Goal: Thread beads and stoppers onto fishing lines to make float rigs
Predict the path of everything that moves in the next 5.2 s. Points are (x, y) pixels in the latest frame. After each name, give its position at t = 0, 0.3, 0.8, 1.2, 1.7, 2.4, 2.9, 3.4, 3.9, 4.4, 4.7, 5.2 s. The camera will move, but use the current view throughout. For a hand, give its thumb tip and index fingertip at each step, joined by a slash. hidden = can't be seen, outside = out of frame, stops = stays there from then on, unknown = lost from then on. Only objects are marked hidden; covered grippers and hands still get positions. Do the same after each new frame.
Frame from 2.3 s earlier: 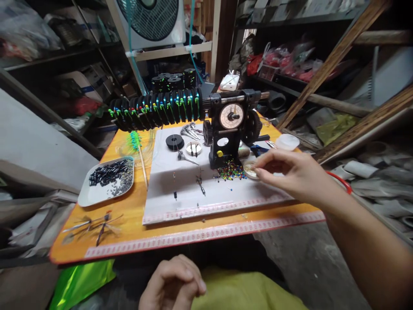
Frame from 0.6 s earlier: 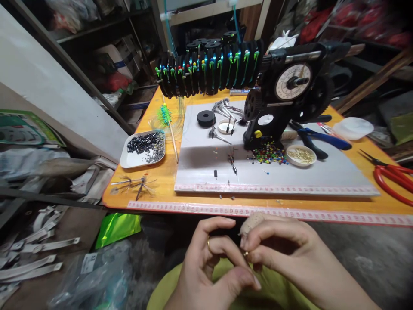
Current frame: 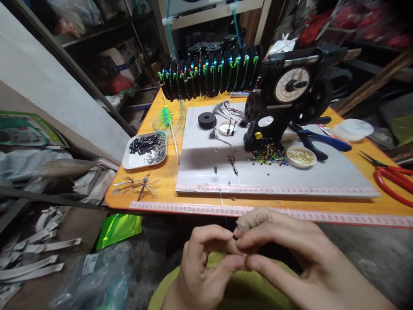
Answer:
fishing line with black sleeve: (216, 171) (227, 171) (232, 180) (230, 183) (231, 183) (230, 179) (236, 180) (243, 178) (248, 180) (230, 183) (225, 183) (219, 181)
small brass swivel: (246, 257) (247, 254) (250, 249) (252, 246) (251, 244) hidden hidden hidden hidden hidden hidden (251, 204)
left hand: (239, 261)/(229, 239) (243, 258)/(250, 251) (242, 244)/(253, 249) (246, 252)/(239, 235) (253, 256)/(247, 240) (244, 243)/(273, 243) (234, 223)/(235, 210) (235, 219)/(240, 211) (268, 215)/(286, 188) (254, 212)/(269, 209) (242, 208)/(252, 213) (232, 202)/(239, 206)
right hand: (249, 258)/(241, 252) (257, 259)/(252, 270) (254, 245)/(260, 243) (252, 236)/(267, 240) (252, 237)/(266, 239) (251, 226)/(259, 232) (264, 229)/(267, 223) (266, 225)/(273, 227) (289, 217)/(307, 217) (272, 208)/(285, 209) (270, 203)/(286, 196) (277, 207)/(276, 211)

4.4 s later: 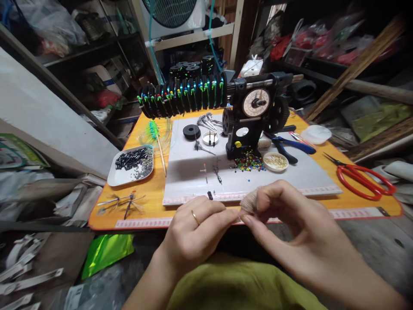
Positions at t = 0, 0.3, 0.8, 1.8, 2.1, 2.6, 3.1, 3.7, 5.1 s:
fishing line with black sleeve: (210, 195) (204, 196) (200, 193) (207, 192) (205, 191) (204, 190) (209, 186) (204, 195) (204, 191)
small brass swivel: hidden hidden (229, 213) hidden hidden hidden hidden (216, 206) (219, 220)
left hand: (232, 221)/(243, 217) (221, 218)/(228, 223) (213, 212)/(219, 216) (221, 207)/(222, 214) (222, 211)/(223, 215) (219, 214)/(224, 215) (216, 203)/(214, 208) (212, 213)/(209, 218) (215, 218)/(216, 221)
right hand: (247, 215)/(256, 216) (245, 211)/(253, 204) (251, 214)/(248, 219) (231, 210)/(225, 211) (230, 215)/(226, 222) (230, 212)/(226, 215) (229, 209)/(214, 201) (230, 210)/(225, 214) (225, 220)/(221, 227)

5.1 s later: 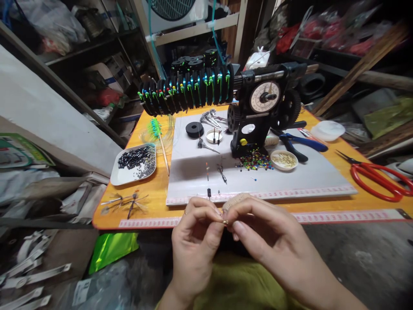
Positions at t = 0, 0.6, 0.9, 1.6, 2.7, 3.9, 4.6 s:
fishing line with black sleeve: (209, 192) (215, 191) (216, 192) (216, 178) (228, 174) (219, 172) (216, 174)
left hand: (221, 220)/(223, 224) (224, 224)/(225, 225) (227, 222)/(227, 224) (220, 206)/(231, 199) (237, 196)/(237, 192) (222, 198)/(227, 196) (212, 198)/(215, 200)
right hand: (232, 223)/(228, 231) (228, 220)/(232, 235) (240, 224)/(227, 216) (243, 204)/(239, 204) (249, 199)/(248, 202) (243, 198)/(240, 197) (233, 199)/(231, 198)

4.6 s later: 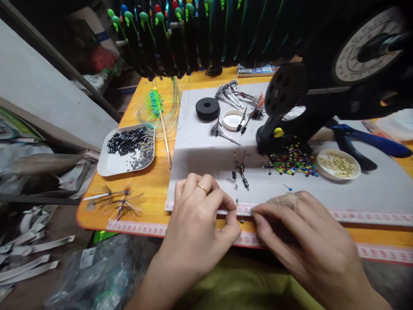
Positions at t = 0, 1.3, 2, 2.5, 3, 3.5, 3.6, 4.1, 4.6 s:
fishing line with black sleeve: (234, 176) (244, 169) (247, 176) (253, 185) (278, 231) (265, 224) (263, 218) (269, 221) (267, 223)
left hand: (226, 209)/(230, 211) (223, 209)/(232, 212) (225, 211)/(232, 213) (238, 246)/(258, 259) (309, 283)/(336, 294) (316, 303)/outside (307, 288)/(322, 309) (301, 260)/(307, 269) (285, 265)/(307, 281)
right hand: (257, 214)/(255, 214) (283, 215)/(277, 213) (280, 224)/(275, 216) (298, 236)/(296, 240) (300, 304)/(297, 309) outside/(282, 303) outside outside/(397, 253) outside

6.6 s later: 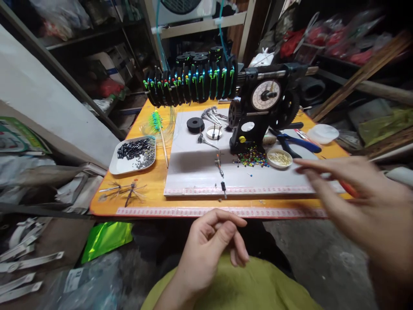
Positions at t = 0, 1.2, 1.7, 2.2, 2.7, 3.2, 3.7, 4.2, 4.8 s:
fishing line with black sleeve: (223, 186) (219, 163) hidden hidden hidden hidden hidden hidden hidden
fishing line with stoppers: hidden (200, 136) (194, 150) (198, 166) (188, 151) (191, 150) (193, 150) stops
small dark bead: hidden hidden hidden hidden hidden hidden (176, 203) (187, 225) (191, 228)
left hand: (238, 221)/(246, 226) (203, 141)/(196, 127) (202, 160)/(213, 164) (197, 228)/(211, 244) (122, 173)/(132, 172) (132, 163)/(136, 165) (176, 203)/(176, 202) (182, 224)/(187, 227) (188, 227)/(192, 229)
right hand: (305, 173)/(295, 160) (221, 169)/(221, 178) (222, 169)/(220, 169) (215, 221)/(193, 217) (195, 225)/(184, 235) unknown

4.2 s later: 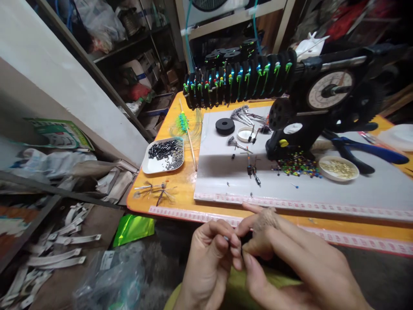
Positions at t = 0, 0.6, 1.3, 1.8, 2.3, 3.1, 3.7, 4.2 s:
fishing line with stoppers: (233, 157) (234, 157) (248, 170) hidden hidden (240, 157) (239, 156) (244, 167)
small brass swivel: hidden hidden hidden hidden (354, 173) (279, 251) (269, 254) hidden
left hand: (224, 239)/(228, 242) (231, 244)/(234, 245) (259, 298)/(273, 287) unknown
right hand: (250, 249)/(251, 264) (251, 250)/(249, 262) (273, 207)/(266, 207) (340, 163)/(334, 167) (351, 175)/(354, 172) (284, 247)/(287, 248) (300, 276)/(277, 256) (287, 257)/(281, 271)

